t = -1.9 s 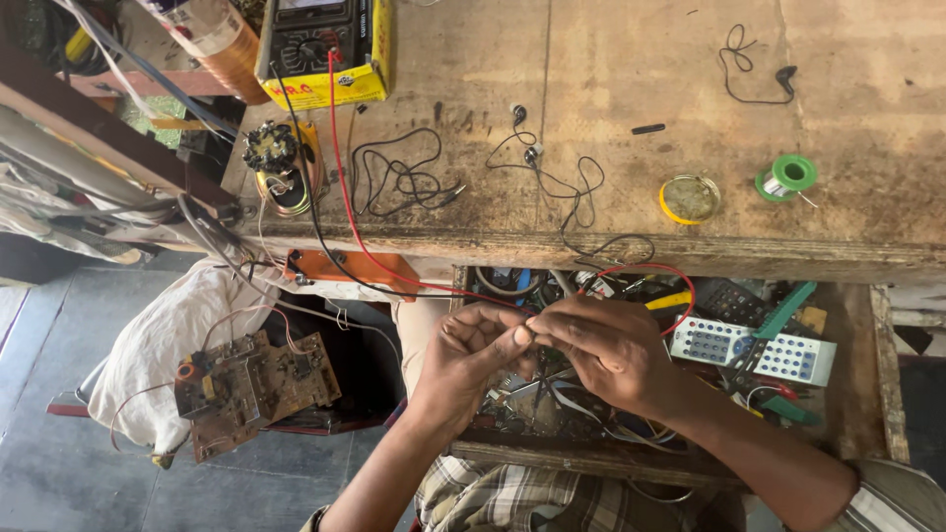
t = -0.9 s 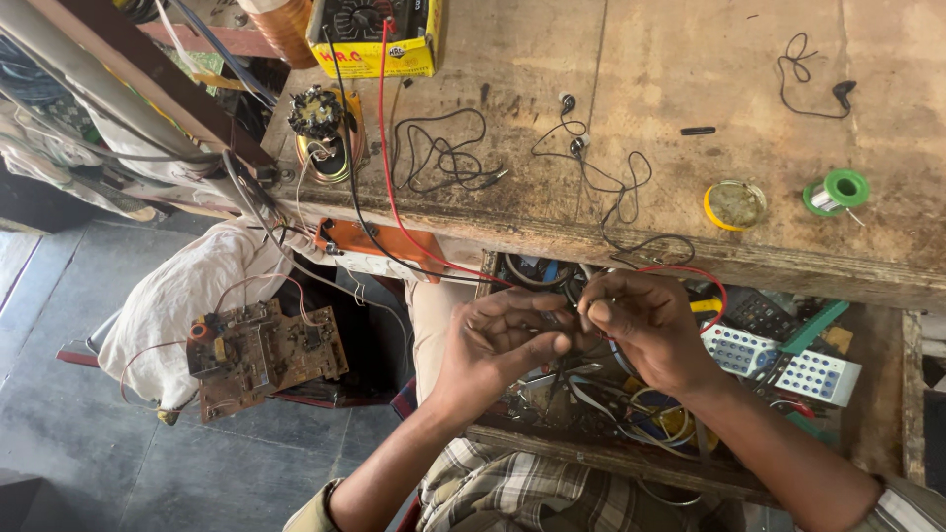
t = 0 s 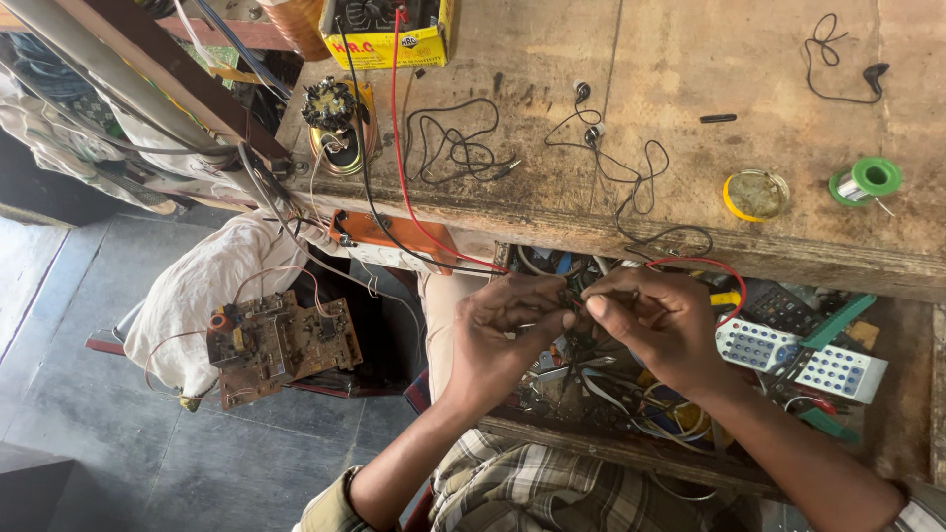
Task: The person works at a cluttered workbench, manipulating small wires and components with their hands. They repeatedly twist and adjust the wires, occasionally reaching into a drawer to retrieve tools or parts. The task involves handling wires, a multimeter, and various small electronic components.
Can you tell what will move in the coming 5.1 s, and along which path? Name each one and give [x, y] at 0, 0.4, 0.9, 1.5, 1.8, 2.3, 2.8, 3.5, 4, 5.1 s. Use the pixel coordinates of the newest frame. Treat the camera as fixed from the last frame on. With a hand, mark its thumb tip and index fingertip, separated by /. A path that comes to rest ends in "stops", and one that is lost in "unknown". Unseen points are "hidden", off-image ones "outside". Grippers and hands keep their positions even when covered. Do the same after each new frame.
right hand: [598, 305]/[588, 299] [579, 310]/[574, 305] [578, 312]/[570, 302] [577, 309]/[576, 292] [579, 304]/[572, 292] [580, 305]/[576, 296] [579, 307]/[576, 297] [584, 303]/[577, 281] [592, 303]/[587, 292] [590, 298]/[589, 284]

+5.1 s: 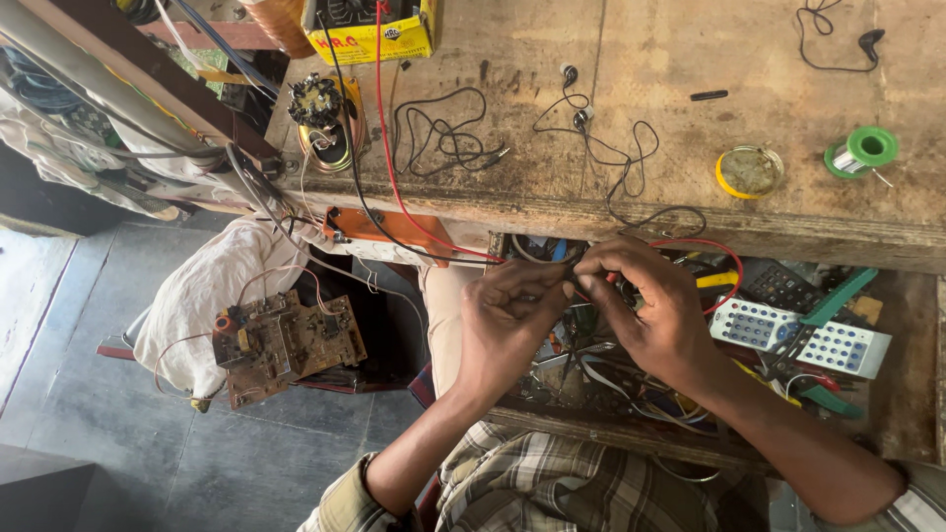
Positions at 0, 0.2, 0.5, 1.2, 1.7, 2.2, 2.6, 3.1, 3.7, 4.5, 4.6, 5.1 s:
right hand: [584, 283]/[583, 268] [584, 283]/[583, 267] [588, 279]/[592, 261] [588, 284]/[609, 268] [582, 294]/[591, 283] [583, 296]/[580, 278] [581, 297]/[577, 278] [578, 304]/[571, 273] [585, 298]/[575, 271] stops

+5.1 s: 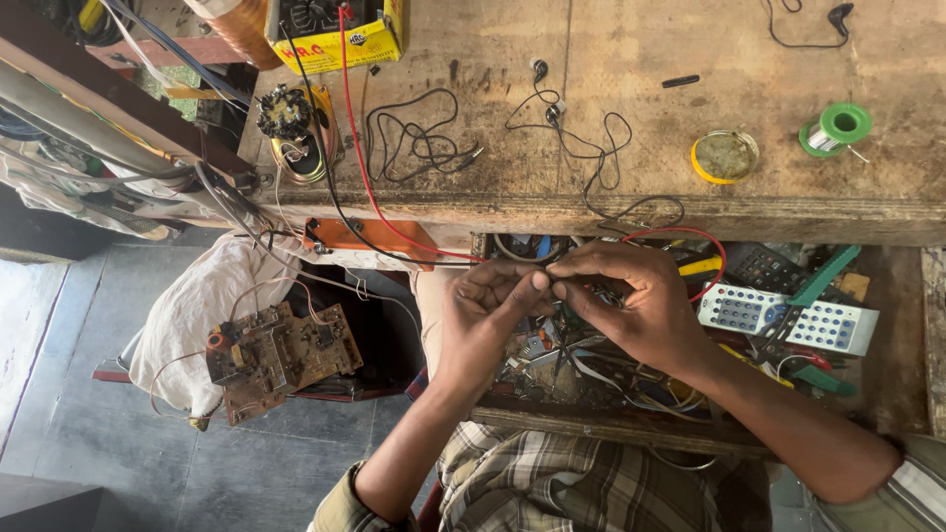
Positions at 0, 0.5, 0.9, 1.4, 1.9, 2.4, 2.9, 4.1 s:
left hand: [538, 280]/[543, 272] [519, 274]/[526, 268] [547, 275]/[556, 268] [588, 257]/[597, 259] [596, 241]/[605, 248] [601, 239]/[611, 240] [594, 241]/[602, 240] [582, 235]/[599, 234]
right hand: [562, 292]/[555, 270] [664, 222]/[659, 201] [679, 238]/[665, 212] [658, 247]/[650, 223] [651, 257]/[645, 218] [651, 253]/[642, 221] [645, 259]/[638, 222] [644, 254]/[644, 227]

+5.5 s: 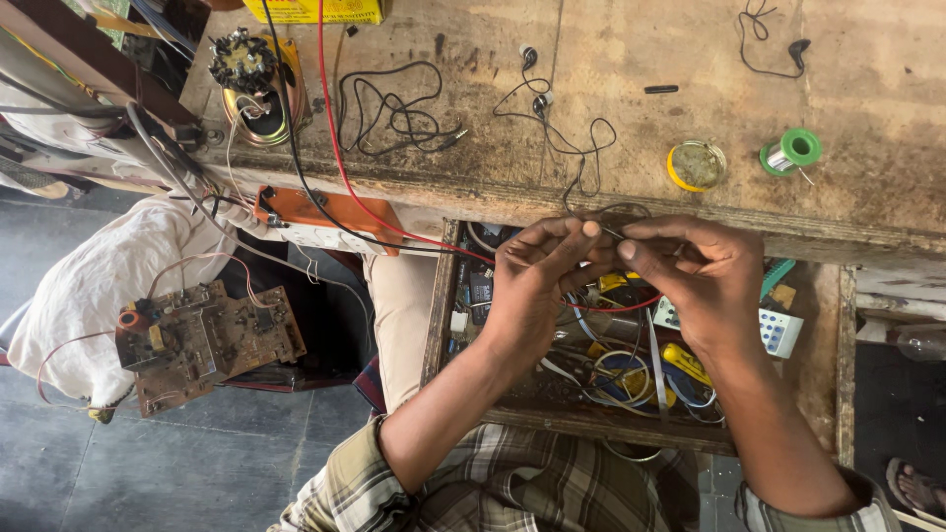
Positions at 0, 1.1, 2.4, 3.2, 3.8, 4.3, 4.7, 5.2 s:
black multimeter test lead: [307, 192] [322, 171] [337, 162] [333, 177] [332, 176] [330, 176] [331, 177] [321, 180]
left hand: [585, 231]/[590, 231] [587, 233]/[586, 230] [593, 233]/[591, 230] [595, 233]/[594, 228] [608, 236]/[603, 223] [607, 237]/[608, 222] [608, 235]/[607, 223] [601, 236]/[603, 234]
right hand: [628, 249]/[632, 227] [635, 249]/[634, 228] [638, 251]/[639, 230] [637, 256]/[636, 235] [639, 259]/[643, 227] [645, 258]/[645, 239] [643, 260]/[641, 239] [644, 258]/[664, 225]

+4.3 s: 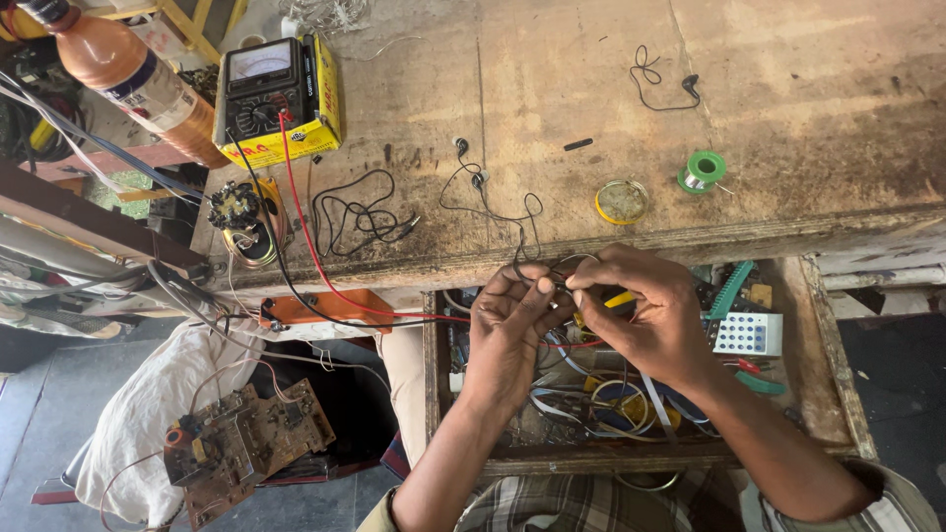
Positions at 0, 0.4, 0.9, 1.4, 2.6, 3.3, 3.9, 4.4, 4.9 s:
black wired earphones with two earbuds: [514, 220] [510, 224] [504, 224] [494, 227] [486, 227] [476, 229] [469, 228] stops
left hand: [542, 286]/[541, 272] [542, 284]/[540, 273] [541, 284]/[546, 282] [531, 293]/[530, 281] [532, 292]/[513, 279] [532, 295]/[501, 272] stops
right hand: [578, 299]/[571, 282] [579, 300]/[570, 283] [575, 300]/[570, 272] [573, 301]/[561, 279] [573, 307]/[566, 280] [564, 313]/[584, 257] [565, 294]/[555, 272] [562, 296]/[559, 274] [561, 297]/[565, 282]

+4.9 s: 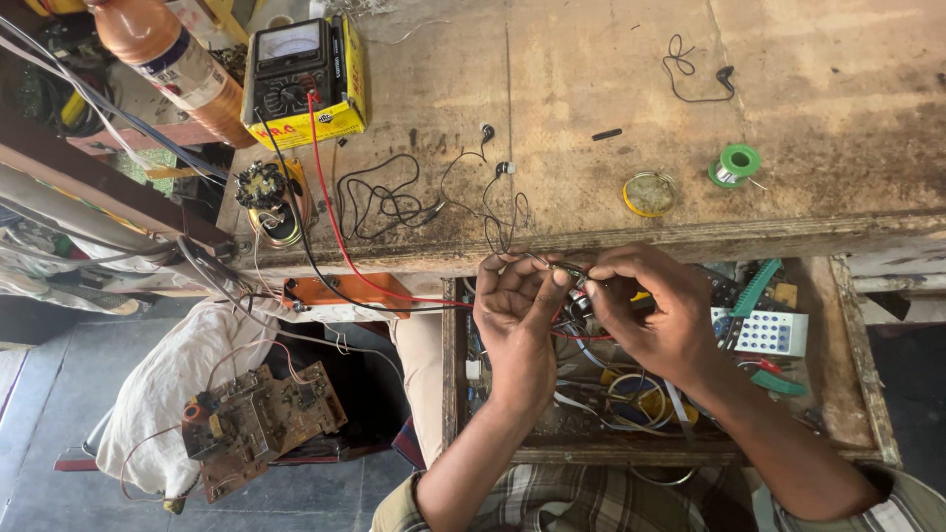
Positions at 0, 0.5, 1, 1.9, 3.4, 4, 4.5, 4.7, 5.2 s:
black wired earphones with two earbuds: [495, 219] [498, 216] [500, 218] [502, 214] [515, 224] stops
left hand: [559, 278]/[524, 257] [565, 280]/[532, 261] [565, 281]/[530, 263] [568, 279]/[531, 261] [570, 283]/[552, 267] [578, 291]/[561, 268] [575, 286]/[551, 266] [577, 287]/[553, 266] [586, 290]/[564, 268]
right hand: [590, 286]/[595, 271] [596, 289]/[596, 272] [600, 289]/[600, 272] [600, 290]/[594, 269] [604, 295]/[593, 278] [607, 307]/[602, 297] [605, 305]/[599, 300] [606, 300]/[600, 293] [610, 308]/[609, 304]

